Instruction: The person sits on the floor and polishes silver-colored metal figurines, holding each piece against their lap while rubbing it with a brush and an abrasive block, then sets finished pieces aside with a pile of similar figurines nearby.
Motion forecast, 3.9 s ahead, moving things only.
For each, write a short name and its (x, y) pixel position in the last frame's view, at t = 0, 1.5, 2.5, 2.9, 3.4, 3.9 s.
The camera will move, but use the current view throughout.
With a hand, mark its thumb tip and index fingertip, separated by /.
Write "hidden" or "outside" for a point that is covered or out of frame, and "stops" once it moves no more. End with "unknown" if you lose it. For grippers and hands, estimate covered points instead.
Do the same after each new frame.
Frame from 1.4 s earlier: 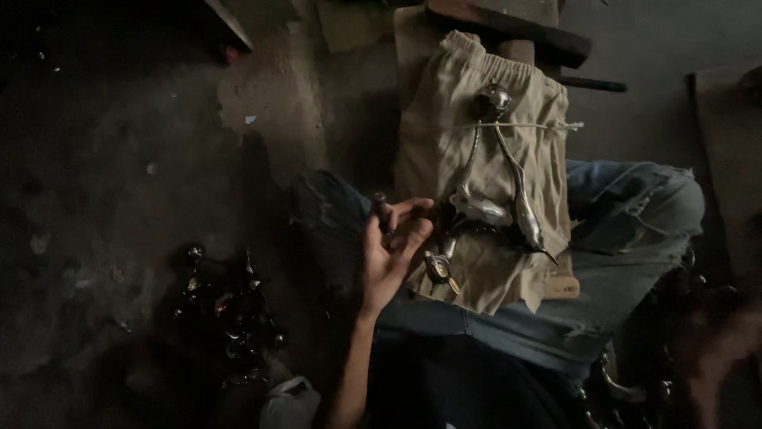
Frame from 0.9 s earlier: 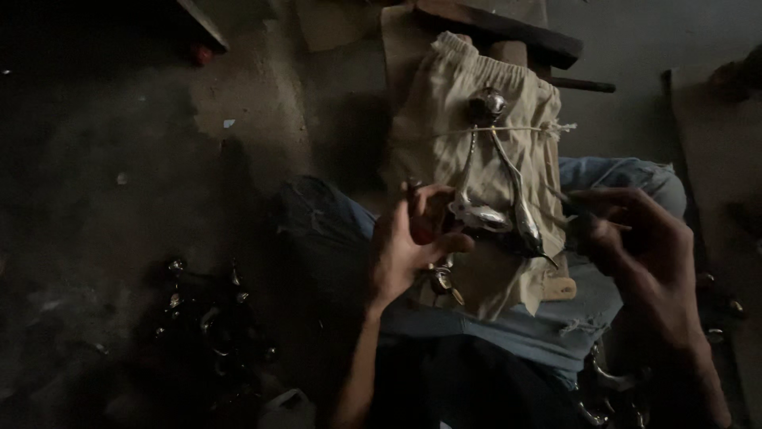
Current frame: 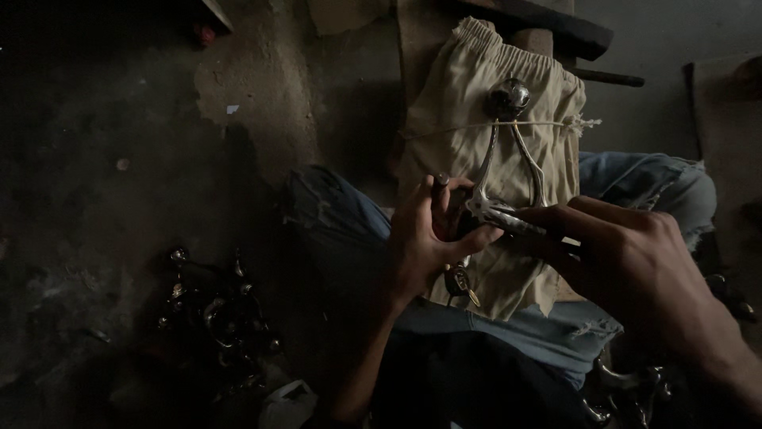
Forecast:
dark metal punch: (442, 198) (440, 196) (415, 196) (412, 190) (426, 193) (429, 193)
metal divider compass: (542, 229) (504, 194) (505, 206) hidden hidden hidden
left hand: (496, 236)/(463, 186) (502, 231)/(468, 184) (442, 193)/(444, 190) (441, 190)/(432, 185) (451, 199)/(440, 210) (451, 197)/(445, 204)
right hand: (536, 248)/(528, 220) (511, 210)/(482, 180) (520, 202)/(542, 193) (474, 224)/(474, 209) (524, 280)/(497, 255) (514, 250)/(491, 218)

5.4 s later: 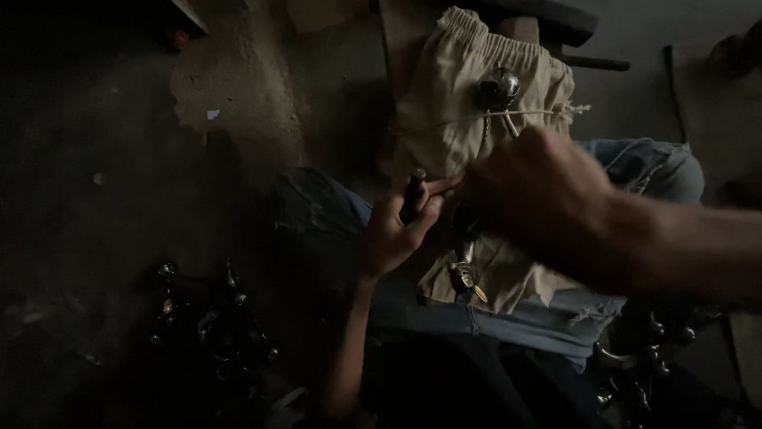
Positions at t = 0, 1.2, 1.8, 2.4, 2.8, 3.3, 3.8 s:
dark metal punch: (413, 195) (408, 201) (383, 187) (438, 138) (446, 127) (460, 116) (460, 123)
metal divider compass: hidden hidden hidden (618, 235) (582, 228) hidden hidden
left hand: (437, 203)/(412, 214) (434, 208)/(409, 217) (411, 189)/(394, 197) (475, 158)/(474, 137) (488, 152)/(470, 115) (494, 148)/(468, 81) (494, 147)/(470, 82)
right hand: (492, 211)/(516, 199) (483, 221)/(478, 207) (506, 202)/(499, 194) (611, 249)/(607, 216) (578, 241)/(555, 213) (565, 234)/(523, 220) (554, 212)/(519, 198)

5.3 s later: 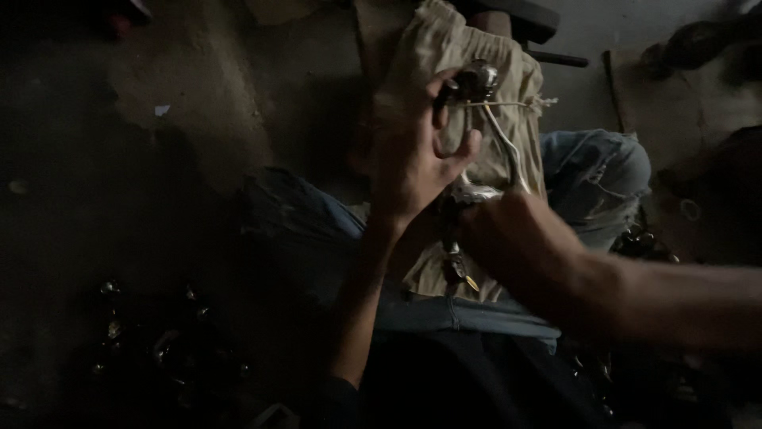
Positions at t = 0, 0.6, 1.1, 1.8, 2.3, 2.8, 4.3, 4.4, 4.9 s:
metal divider compass: hidden (563, 216) (557, 219) (554, 216) (553, 216) (554, 216) (552, 220) (549, 216) (535, 198)
right hand: (502, 240)/(480, 218) (564, 238)/(545, 208) (559, 241)/(546, 213) (559, 241)/(550, 212) (560, 239)/(546, 211) (564, 236)/(554, 215) (560, 237)/(532, 207) (570, 229)/(531, 215) (532, 202)/(499, 198)

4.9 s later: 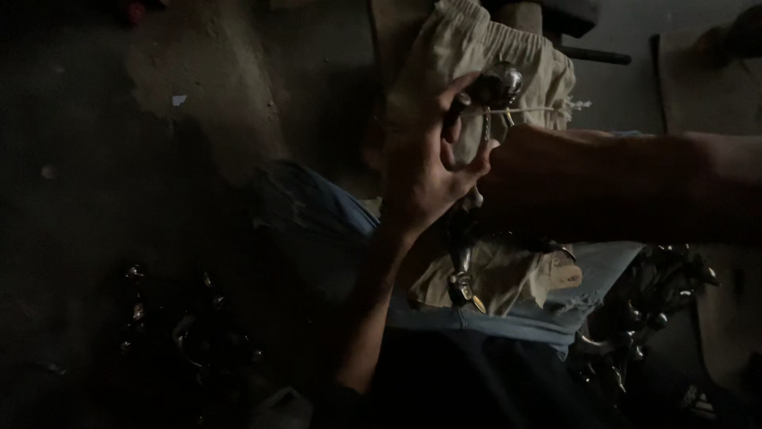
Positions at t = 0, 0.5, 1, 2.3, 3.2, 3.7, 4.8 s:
dark metal punch: (455, 116) (454, 113) (454, 109) (459, 102) (445, 123) (526, 197) (531, 151)
metal divider compass: (554, 206) (541, 187) hidden hidden (594, 255) (585, 260) (585, 262)
left hand: (496, 142)/(469, 76) (493, 136)/(468, 74) (494, 132)/(469, 70) (495, 134)/(468, 72) (489, 148)/(468, 92) (536, 232)/(538, 188) (538, 222)/(536, 142)
right hand: (552, 209)/(517, 202) (564, 198)/(541, 174) (533, 230)/(547, 201) (588, 258)/(512, 216) (578, 283)/(553, 255) (575, 284)/(563, 239) (577, 283)/(569, 243)

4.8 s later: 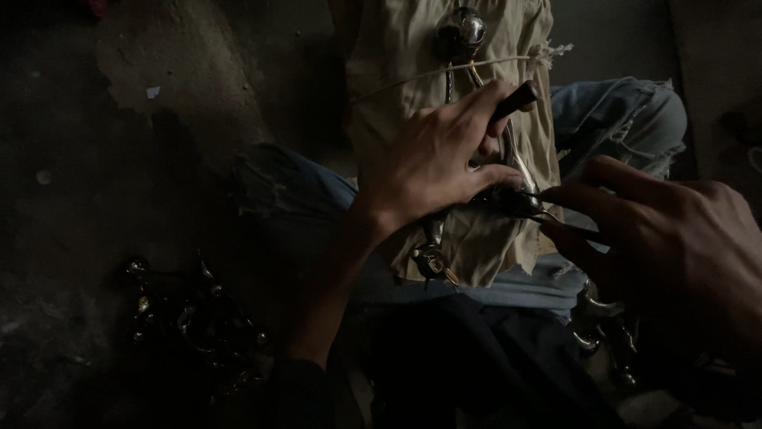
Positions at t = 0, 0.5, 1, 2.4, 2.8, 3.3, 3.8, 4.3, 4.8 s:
dark metal punch: (507, 107) (527, 102) (533, 110) (459, 79) (503, 124) (528, 157) stops
metal divider compass: (574, 222) (571, 222) (565, 207) hidden (576, 168) (569, 205) stops
small red piece: hidden hidden hidden (465, 173) (481, 164) hidden hidden hidden hidden
left hand: (521, 184)/(512, 97) (527, 185)/(528, 80) (525, 193)/(523, 87) (499, 120)/(492, 69) (532, 190)/(515, 99) (537, 208)/(526, 135) (545, 199)/(518, 131) stops
right hand: (566, 245)/(556, 204) (567, 245)/(554, 199) (580, 225)/(555, 197) (554, 189)/(512, 185) (602, 191)/(584, 140) (576, 258)/(555, 191) (573, 254)/(552, 192) (574, 261)/(555, 192) (569, 253)/(553, 194)

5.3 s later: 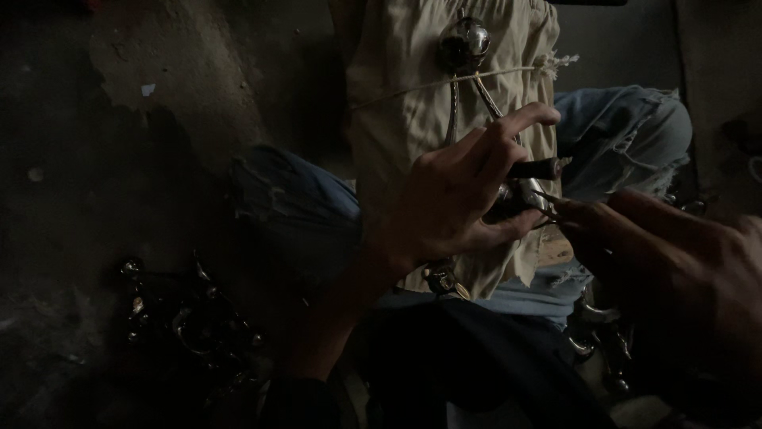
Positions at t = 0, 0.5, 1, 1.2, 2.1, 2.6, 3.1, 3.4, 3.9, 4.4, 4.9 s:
dark metal punch: (533, 169) (511, 168) (517, 160) (514, 157) (516, 158) (403, 116) (313, 181) (405, 227) (516, 153) (585, 122) (565, 122)
metal divider compass: (569, 214) (567, 189) (566, 188) (564, 184) (571, 190) (556, 177) (578, 204) stops
small red piece: hidden hidden hidden hidden hidden hidden (400, 191) (458, 172) (442, 171) (430, 171) hidden
left hand: (545, 213)/(524, 149) (536, 207)/(508, 150) (542, 207)/(517, 148) (537, 208)/(511, 147) (542, 200)/(506, 151) (481, 163)/(466, 117) (341, 186)/(359, 168) (432, 234)/(458, 202) (537, 224)/(552, 153) (441, 196)/(428, 159) (444, 198)/(446, 172)
right hand: (584, 276)/(563, 215) (577, 209)/(549, 171) (570, 205)/(548, 168) (583, 194)/(565, 164) (586, 207)/(571, 171) (565, 197)/(548, 160) (600, 207)/(610, 201) (683, 174)/(703, 156) (518, 181)/(507, 163) (556, 145)/(599, 85) (540, 143)/(579, 101)

